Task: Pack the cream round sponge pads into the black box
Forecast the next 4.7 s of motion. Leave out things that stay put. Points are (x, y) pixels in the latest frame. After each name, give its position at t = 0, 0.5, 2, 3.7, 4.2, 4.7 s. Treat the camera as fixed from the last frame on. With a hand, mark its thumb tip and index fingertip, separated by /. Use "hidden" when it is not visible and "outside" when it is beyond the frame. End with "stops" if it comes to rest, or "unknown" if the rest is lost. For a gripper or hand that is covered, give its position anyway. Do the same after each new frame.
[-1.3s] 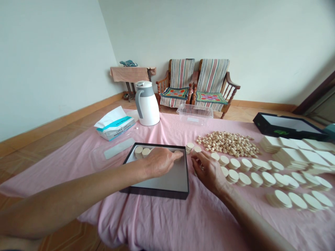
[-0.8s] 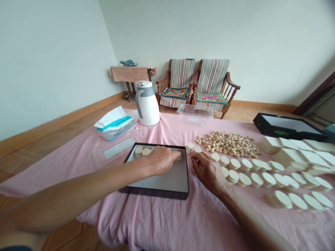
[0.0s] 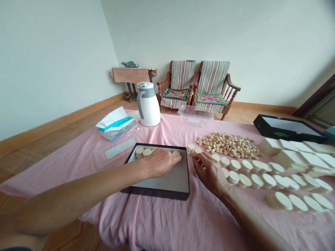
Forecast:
left hand: (171, 162)/(180, 159) (137, 150)/(135, 145) (159, 156)/(159, 158) (134, 156)/(141, 153) (138, 149)/(143, 147) (125, 141)/(129, 139)
right hand: (196, 161)/(193, 162) (196, 160)/(193, 159) (194, 162)/(192, 163) (195, 161)/(192, 159) (199, 159)/(195, 158) (194, 147)/(195, 144)

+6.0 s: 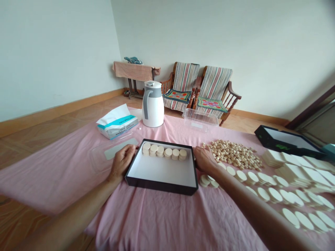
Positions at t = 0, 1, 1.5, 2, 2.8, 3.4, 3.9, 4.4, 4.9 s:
stack of cream round pads: hidden (216, 151) (190, 153) (174, 155) (153, 159) (151, 157) stops
stack of cream round pads: (206, 159) (206, 159) hidden hidden hidden hidden (205, 158) (204, 152) (204, 147)
left hand: (136, 147)/(139, 149) (142, 152)/(150, 144) (149, 153)/(150, 145) stops
right hand: (196, 159)/(193, 156) (217, 154)/(216, 153) (192, 158)/(190, 157) unknown

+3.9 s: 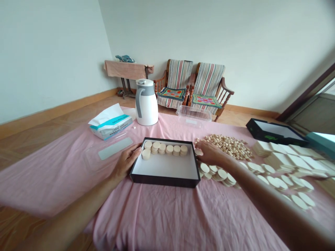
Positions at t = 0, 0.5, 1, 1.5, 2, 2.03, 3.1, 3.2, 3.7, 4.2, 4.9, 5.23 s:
stack of cream round pads: (198, 152) (197, 147) (196, 141) (158, 155) (153, 155) stops
stack of cream round pads: (198, 157) (198, 157) (198, 157) (198, 157) (198, 157) (198, 157) (198, 157) (198, 157) (201, 159) (189, 159) (171, 160) (167, 160)
right hand: (199, 155)/(196, 150) (195, 157)/(193, 154) (195, 144)/(192, 142) (161, 165)/(158, 162) (173, 166)/(169, 171) (173, 167)/(168, 172) (189, 148)/(183, 148) (200, 147)/(194, 148) (200, 163)/(201, 158) (203, 164)/(201, 161) (176, 167)/(172, 161) (165, 166)/(163, 164)

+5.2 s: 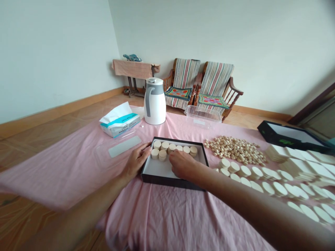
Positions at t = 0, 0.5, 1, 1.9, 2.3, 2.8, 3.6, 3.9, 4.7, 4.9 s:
stack of cream round pads: (178, 161) (174, 161) (170, 157) stops
few cream round pads: (195, 171) (194, 166) (193, 162) (182, 160) (177, 159) (170, 155) stops
right hand: (175, 166)/(173, 164) (185, 169)/(181, 173) (194, 156)/(189, 157) (193, 169)/(186, 164) (180, 164)/(177, 159) (185, 152)/(182, 155) (185, 156)/(181, 160) (196, 148)/(190, 151) (174, 153)/(166, 153) (176, 150)/(168, 151)

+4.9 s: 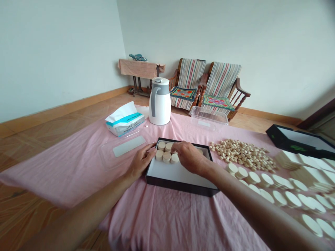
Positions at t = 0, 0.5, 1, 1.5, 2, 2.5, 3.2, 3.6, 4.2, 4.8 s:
short stack of cream round pads: hidden (222, 176) (222, 174) (221, 174) (220, 155) (191, 169) (187, 167) (186, 164) (182, 159) (182, 160)
right hand: (182, 152)/(173, 153) (231, 170)/(224, 169) (228, 178)/(216, 176) (224, 175)/(217, 173) (221, 158)/(214, 158) (193, 172)/(187, 168) (190, 173)/(186, 167) (193, 169)/(191, 167) (193, 168)/(186, 171) (227, 166)/(223, 169)

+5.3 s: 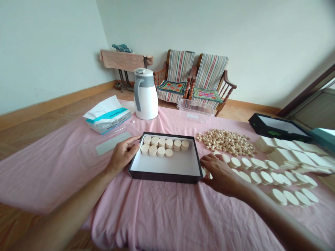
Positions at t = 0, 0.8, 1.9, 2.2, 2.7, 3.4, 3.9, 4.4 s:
small bunch of cream round pads: (205, 172) (206, 152) (170, 146) (162, 151) (162, 148) (168, 151) stops
right hand: (202, 178)/(200, 171) (206, 155)/(203, 153) (166, 149)/(172, 147) (160, 153)/(164, 150) (160, 151)/(165, 146) (166, 153)/(171, 149) (176, 160)/(170, 164) (216, 154)/(210, 154)

